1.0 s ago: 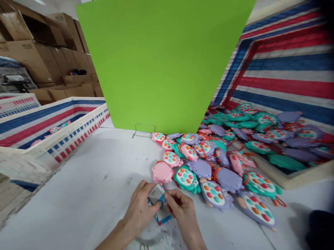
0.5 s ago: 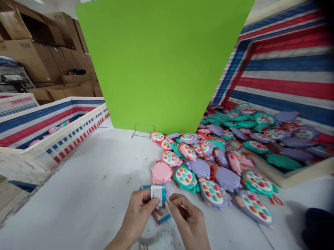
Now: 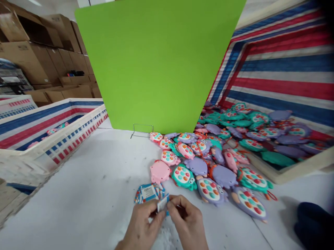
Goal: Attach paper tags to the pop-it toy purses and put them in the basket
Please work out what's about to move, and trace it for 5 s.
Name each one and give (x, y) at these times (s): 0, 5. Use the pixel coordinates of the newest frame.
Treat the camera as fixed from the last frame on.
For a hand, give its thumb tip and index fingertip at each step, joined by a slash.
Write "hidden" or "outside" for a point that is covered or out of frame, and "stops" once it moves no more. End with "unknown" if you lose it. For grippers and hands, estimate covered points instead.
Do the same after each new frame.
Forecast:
left hand: (164, 211)/(163, 222) (205, 139)/(203, 137)

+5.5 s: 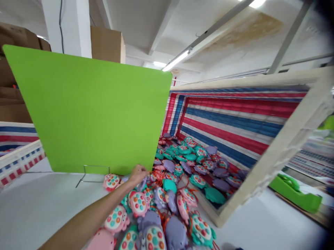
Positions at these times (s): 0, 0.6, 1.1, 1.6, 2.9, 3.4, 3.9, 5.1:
purple pop-it toy purse: (141, 184) outside outside outside hidden hidden hidden outside
left hand: (151, 171)/(149, 174) outside outside outside outside outside outside outside

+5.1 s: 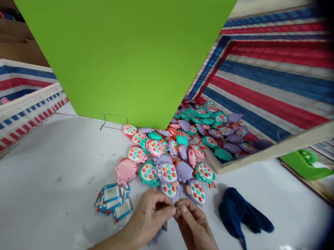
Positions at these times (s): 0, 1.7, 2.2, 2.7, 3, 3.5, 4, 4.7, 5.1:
purple pop-it toy purse: (183, 153) (183, 153) (183, 153) (185, 151) (167, 167) (158, 187) (175, 158) (178, 160) (178, 160)

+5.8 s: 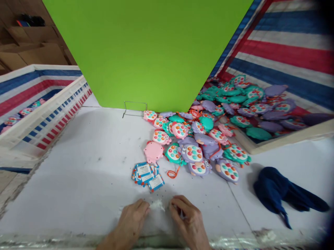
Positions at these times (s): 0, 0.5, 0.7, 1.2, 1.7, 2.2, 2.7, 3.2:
blue and white paper tag: (156, 183) (156, 183) (156, 183) (156, 183) (156, 183) (160, 181) (156, 173) (158, 176)
thin white plastic tag fastener: hidden hidden hidden (175, 194) (172, 188) (170, 182) (167, 177) (166, 178)
left hand: (146, 209)/(149, 216) (163, 217)/(163, 207) (167, 198)/(170, 211) (173, 218)/(175, 229) (145, 180)/(152, 174) (153, 182)/(157, 176) (156, 172)/(153, 177) (160, 176)/(159, 181)
right hand: (172, 205)/(169, 211) (193, 203)/(192, 205) unknown

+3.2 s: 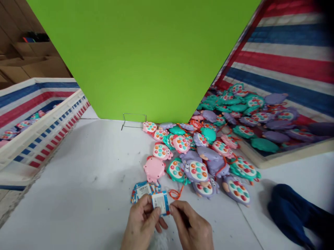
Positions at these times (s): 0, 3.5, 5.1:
pink pop-it toy purse: (154, 168) (169, 177) hidden
blue and white paper tag: (160, 203) (182, 213) hidden
left hand: (163, 207)/(162, 210) (158, 175)/(158, 177) unknown
right hand: (172, 207)/(169, 211) (179, 196)/(176, 207) unknown

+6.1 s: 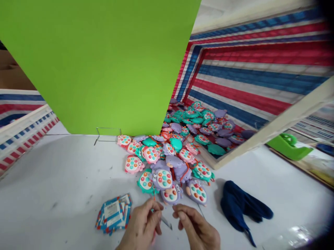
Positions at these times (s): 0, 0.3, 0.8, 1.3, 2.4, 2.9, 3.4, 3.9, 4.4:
blue and white paper tag: (166, 222) hidden hidden hidden hidden hidden (162, 239) (161, 240) (162, 243)
thin white plastic tag fastener: (173, 208) (168, 215) (169, 214) (165, 214) (162, 217) (158, 216) (159, 218) (159, 219) (159, 223)
left hand: (163, 211)/(162, 221) (168, 214)/(169, 222) (169, 216)/(169, 223) (166, 216)/(166, 224) (161, 217)/(164, 221) (160, 216)/(159, 228) (159, 222)/(159, 225) (160, 220)/(160, 227) (157, 227)/(163, 231)
right hand: (178, 212)/(175, 211) (175, 210)/(171, 215) (170, 215)/(166, 214) (167, 219)/(163, 215) (164, 222)/(164, 217) (160, 224)/(157, 219) (161, 215)/(161, 231) (159, 215)/(160, 231) (159, 218)/(160, 234)

